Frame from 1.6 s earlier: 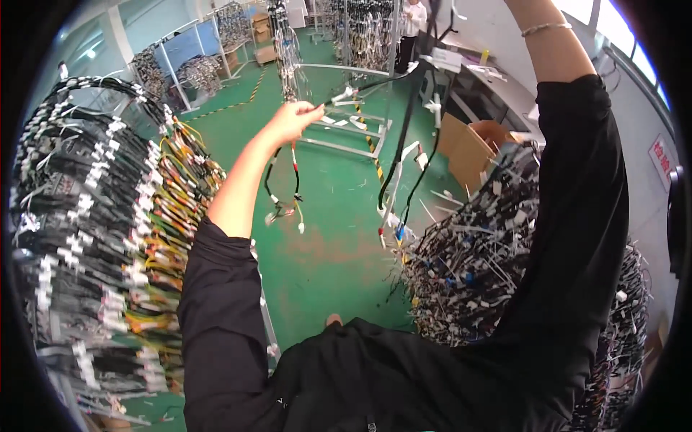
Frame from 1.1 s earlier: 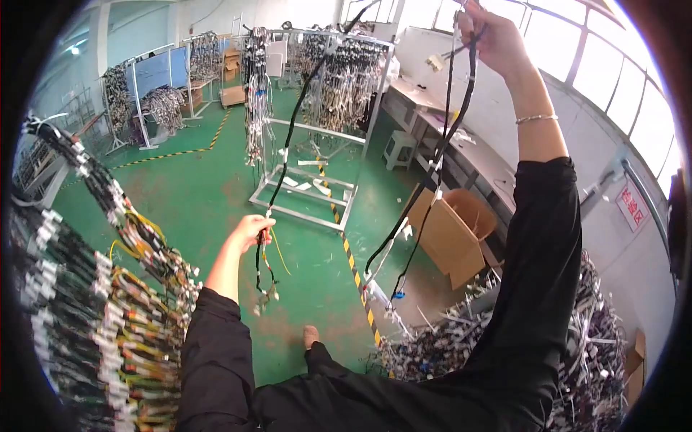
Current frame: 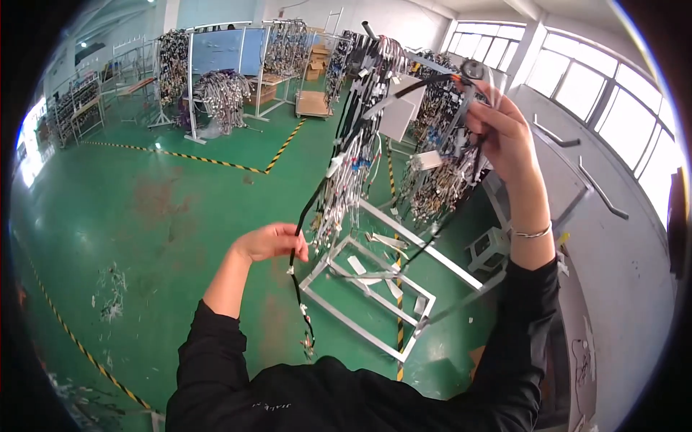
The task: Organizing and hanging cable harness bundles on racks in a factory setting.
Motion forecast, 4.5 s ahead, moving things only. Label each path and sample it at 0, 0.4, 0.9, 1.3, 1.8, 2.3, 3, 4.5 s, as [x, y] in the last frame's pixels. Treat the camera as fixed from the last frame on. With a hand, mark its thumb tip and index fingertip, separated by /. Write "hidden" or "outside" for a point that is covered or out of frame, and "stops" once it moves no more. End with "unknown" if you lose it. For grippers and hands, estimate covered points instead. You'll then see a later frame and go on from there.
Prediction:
black cable harness: [432, 79] [379, 19] [386, 30] [385, 41] [399, 43] [411, 51] [409, 46] [418, 49]
white tie strip: [476, 81] [405, 12] [405, 24] [396, 30] [403, 30] [415, 34] hidden [417, 24]
left hand: [297, 242]/[301, 250] [301, 92]/[308, 95] [321, 83]/[326, 86] [331, 101]/[335, 104] [339, 112]/[343, 116] [342, 120]/[344, 124] [342, 124]/[346, 128] [344, 130]/[351, 134]
right hand: [476, 103]/[466, 88] [408, 32]/[406, 29] [402, 39]/[404, 37] [397, 45]/[398, 45] [396, 47]/[404, 45] [401, 50]/[415, 49] [408, 46]/[415, 49] [406, 44]/[416, 41]

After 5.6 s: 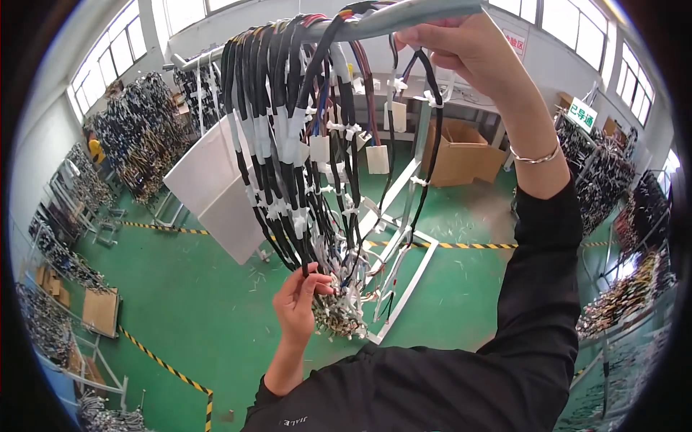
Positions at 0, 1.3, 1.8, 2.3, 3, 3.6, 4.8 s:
black cable harness: [341, 19] [277, 32] [280, 18] [271, 25] [248, 35] [245, 33] [366, 24]
white tie strip: hidden [445, 3] outside [439, 3] [405, 29] [387, 35] [495, 210]
left hand: [311, 278]/[314, 264] [287, 288]/[283, 267] [271, 271]/[272, 258] [263, 271]/[265, 257] [265, 264]/[259, 242] [271, 260]/[266, 243] [329, 261]/[336, 250]
right hand: [402, 31]/[390, 27] [415, 17]/[391, 22] outside outside [386, 50]/[374, 60] [380, 94]/[358, 106] [426, 184]/[425, 175]

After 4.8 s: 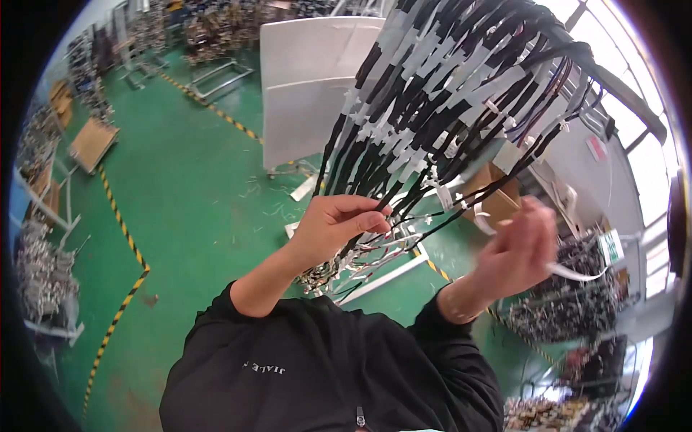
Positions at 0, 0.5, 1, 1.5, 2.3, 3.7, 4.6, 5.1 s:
black cable harness: [551, 54] [590, 98] [596, 119] [592, 112] [414, 197] hidden hidden hidden
white tie strip: [557, 269] [451, 278] [420, 287] [432, 258] [397, 249] [304, 255] [322, 240] [330, 244]
bundle of black cable harnesses: [422, 119] [422, 119] [422, 119] [422, 119] [372, 188] [286, 191] [335, 179] [374, 162]
left hand: [376, 216]/[386, 210] [371, 246]/[377, 232] [361, 251]/[364, 243] [326, 179]/[323, 153] [360, 197]/[373, 191] [285, 245]/[298, 229] [314, 248]/[301, 231] [333, 247]/[313, 230]
right hand: [519, 209]/[522, 202] [396, 232]/[417, 207] [376, 229]/[390, 221] [398, 220]/[404, 204] [364, 235]/[360, 215] [296, 264]/[300, 268] [320, 248]/[321, 242] [314, 252]/[309, 257]

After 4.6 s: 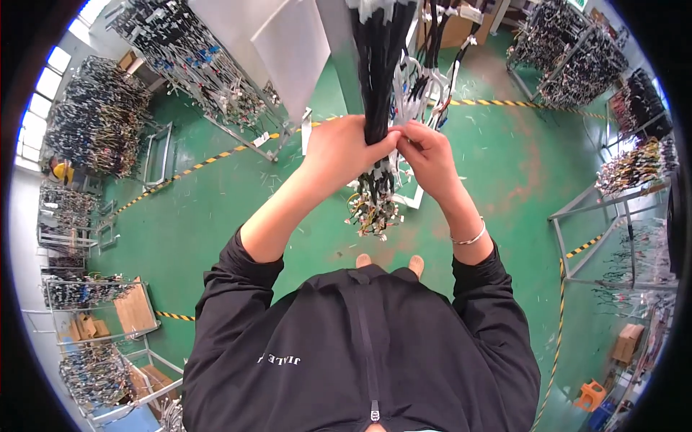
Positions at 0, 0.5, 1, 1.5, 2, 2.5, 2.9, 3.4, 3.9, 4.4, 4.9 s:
white tie strip: [395, 130] [404, 125] [378, 115] hidden hidden hidden hidden [397, 113] [376, 115] [370, 115] [384, 86]
bundle of black cable harnesses: [378, 54] [392, 23] [375, 24] [403, 15] [403, 6] outside [404, 2] outside stops
left hand: [399, 140]/[369, 143] [407, 127]/[374, 134] [364, 142]/[358, 145] [367, 136]/[378, 119] [385, 139]/[393, 116] [398, 119]/[401, 115] [404, 113]/[407, 118] [355, 97]/[362, 97] [372, 109]/[378, 106] [329, 92]/[335, 90] [356, 110]/[362, 103]
right hand: [399, 138]/[394, 133] [407, 138]/[405, 149] [391, 137]/[381, 124] [397, 136]/[391, 131] [406, 134]/[404, 131] [411, 118]/[402, 113] [410, 131]/[399, 130] [429, 128]/[434, 128] [322, 129]/[323, 124] [393, 85]/[386, 109] [380, 97]/[381, 107]

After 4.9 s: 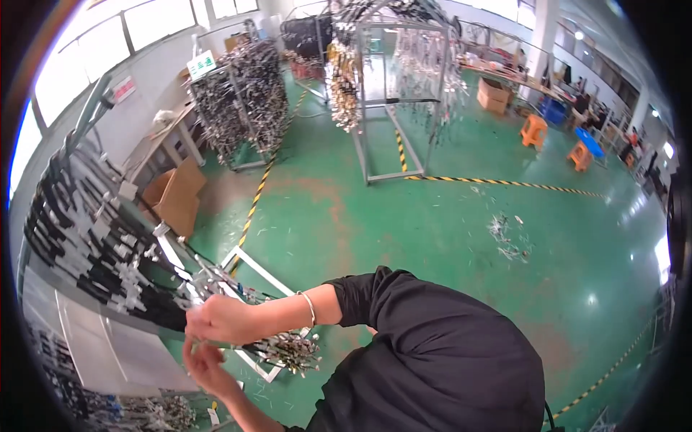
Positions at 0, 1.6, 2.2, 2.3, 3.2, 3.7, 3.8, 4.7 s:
white tie strip: [188, 322] [209, 339] [203, 331] [203, 328] [203, 311] [202, 313] [202, 313] hidden
left hand: [201, 346]/[198, 338] [205, 347]/[180, 344] [208, 335]/[201, 331] [208, 332]/[200, 329] [199, 324]/[193, 328] [279, 371]/[253, 357] [276, 401]/[265, 394] outside
right hand: [193, 332]/[201, 333] [217, 334]/[209, 332] [216, 333]/[213, 333] [212, 329]/[205, 329] [215, 302]/[218, 298] [278, 354]/[276, 350] [283, 396]/[284, 395] outside

